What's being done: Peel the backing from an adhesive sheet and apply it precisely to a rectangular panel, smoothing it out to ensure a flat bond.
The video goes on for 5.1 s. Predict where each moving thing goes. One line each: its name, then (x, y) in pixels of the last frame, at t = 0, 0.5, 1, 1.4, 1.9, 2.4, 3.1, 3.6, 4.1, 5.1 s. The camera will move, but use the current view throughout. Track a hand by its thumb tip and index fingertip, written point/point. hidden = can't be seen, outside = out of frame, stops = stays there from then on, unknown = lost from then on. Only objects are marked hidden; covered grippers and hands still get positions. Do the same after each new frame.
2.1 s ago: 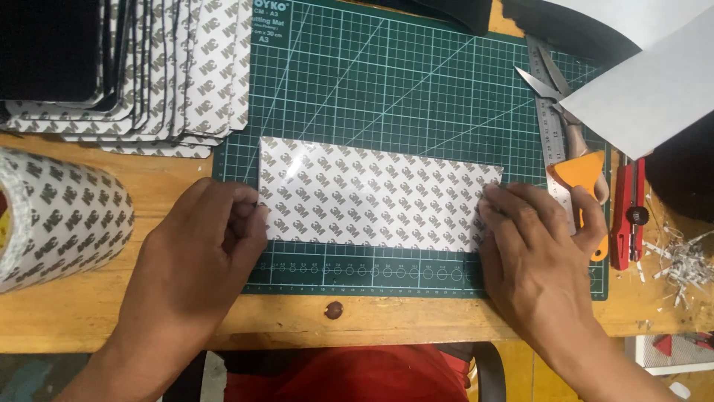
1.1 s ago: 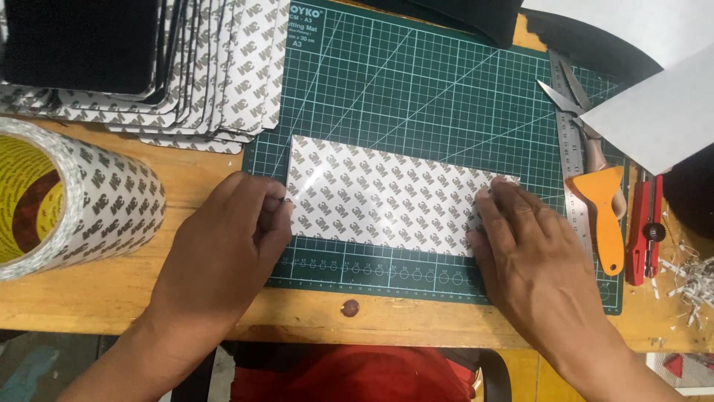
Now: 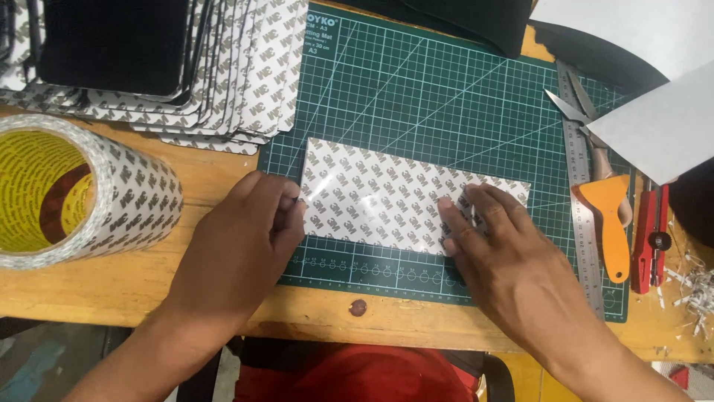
left hand: (300, 212)/(295, 210) (300, 211)/(295, 212) (299, 211)/(290, 215) (302, 209)/(294, 218) (300, 207)/(292, 221) (301, 208)/(295, 221) (298, 209)/(289, 215) (299, 210)/(293, 215) (301, 212)/(290, 211) (305, 230)/(307, 184)
right hand: (452, 246)/(445, 200) (437, 254)/(412, 205) (421, 247)/(390, 210) (400, 251)/(367, 210) (376, 244)/(349, 200) (375, 247)/(337, 193) (377, 261)/(326, 194) (367, 256)/(324, 190) (367, 254)/(323, 190) (364, 244)/(313, 175)

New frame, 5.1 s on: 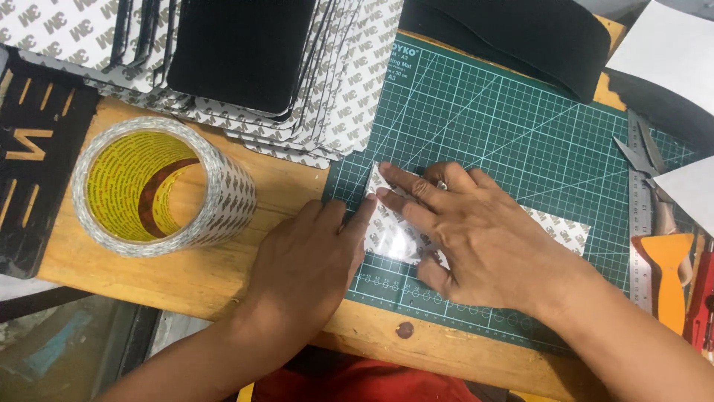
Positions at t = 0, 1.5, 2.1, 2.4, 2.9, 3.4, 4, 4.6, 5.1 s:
white 3M-printed adhesive sheet: (473, 231) (476, 234) (478, 235) (477, 234) (500, 238) (551, 271) (530, 260) (482, 241) (489, 248)
black rectangular panel: hidden hidden hidden hidden hidden (556, 218) (534, 230) (562, 238) (584, 244)
left hand: (361, 243)/(369, 199) (367, 242)/(383, 197) (383, 232)/(397, 194) (389, 221)/(391, 207) (423, 214)/(439, 169) (490, 197)/(490, 207) (448, 212)/(462, 208) (591, 293)/(564, 283) (614, 305)/(580, 290)
right hand: (421, 265)/(382, 193) (416, 250)/(386, 201) (503, 275)/(499, 219) (555, 282)/(611, 206) (576, 258)/(627, 213) (678, 308)/(693, 315) (649, 295)/(667, 280) (636, 255)/(623, 238) (583, 290)/(585, 262)

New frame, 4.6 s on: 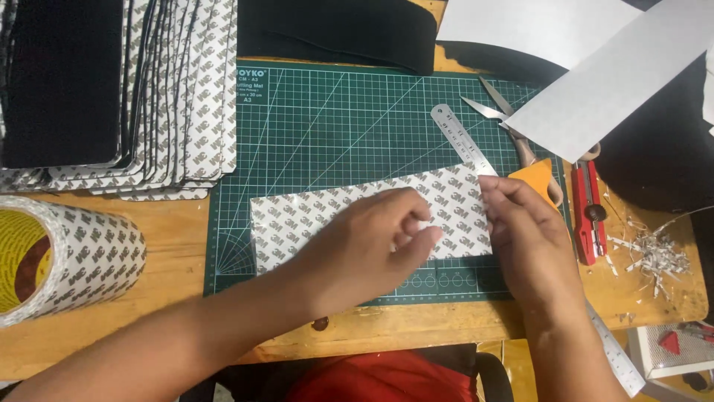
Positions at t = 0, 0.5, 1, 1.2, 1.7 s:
white 3M-printed adhesive sheet: (371, 222) (355, 226) stops
black rectangular panel: (405, 199) (430, 198) stops
left hand: (434, 239)/(423, 237) (450, 243)/(434, 239) (429, 238)/(430, 237) stops
right hand: (491, 195)/(480, 183) (446, 238)/(444, 213) (447, 229)/(437, 211) (439, 234)/(437, 211) (442, 230)/(450, 205)

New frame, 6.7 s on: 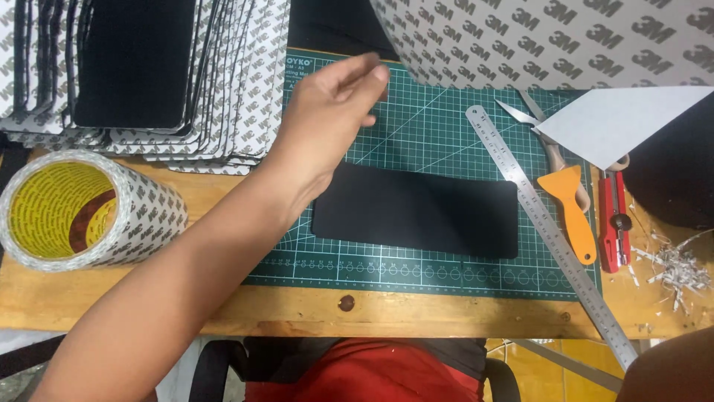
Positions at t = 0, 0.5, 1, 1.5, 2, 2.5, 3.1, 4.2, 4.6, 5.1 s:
white 3M-printed adhesive sheet: hidden (534, 56) (499, 122) (416, 184) (407, 198) (409, 203) (415, 206) stops
left hand: (385, 74)/(385, 58) (377, 79)/(372, 74) (324, 137)/(315, 117) (292, 182)/(290, 175) (297, 193)/(295, 191) (304, 201)/(304, 196) (307, 207)/(308, 203) (320, 225)/(303, 203) stops

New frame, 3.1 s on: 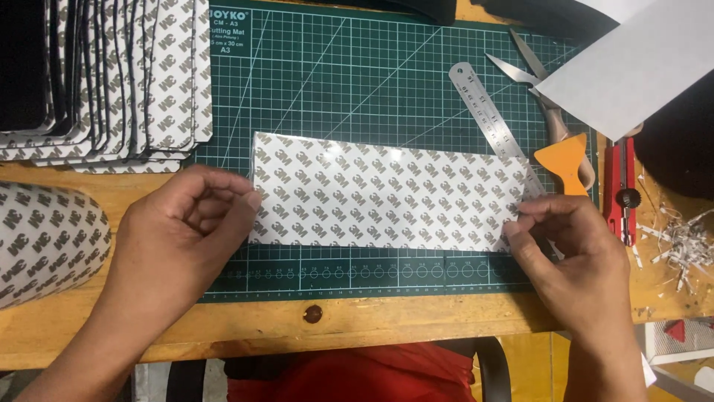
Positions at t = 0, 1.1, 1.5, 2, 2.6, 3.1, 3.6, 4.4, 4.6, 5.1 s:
left hand: (255, 207)/(257, 200) (273, 227)/(251, 200) (273, 228)/(253, 204) (270, 229)/(253, 204) (273, 229)/(263, 205) (272, 228)/(262, 214) (273, 228)/(263, 215) (274, 233)/(265, 204) (270, 231)/(260, 214) (268, 235)/(251, 212)

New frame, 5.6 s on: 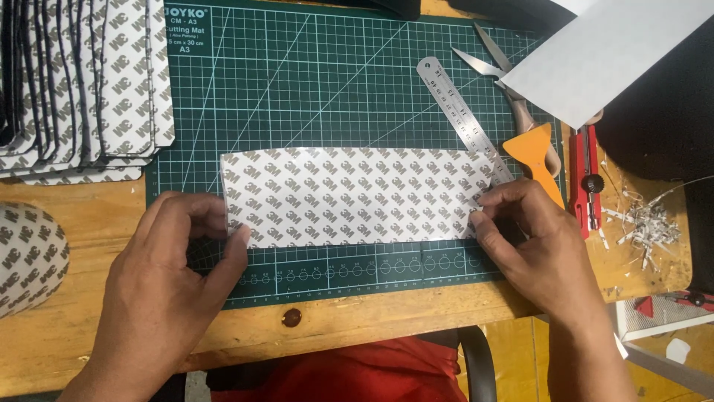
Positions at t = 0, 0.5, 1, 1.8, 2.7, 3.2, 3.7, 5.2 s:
left hand: (243, 239)/(223, 219) (242, 238)/(223, 216) (243, 237)/(225, 219) (245, 235)/(236, 212) (246, 240)/(238, 217) (245, 238)/(227, 217) stops
right hand: (478, 222)/(489, 206) (476, 222)/(487, 203) (477, 222)/(486, 204) (479, 222)/(490, 204) (468, 224)/(488, 202) (467, 224)/(493, 197) (471, 221)/(483, 199) (469, 220)/(463, 175)

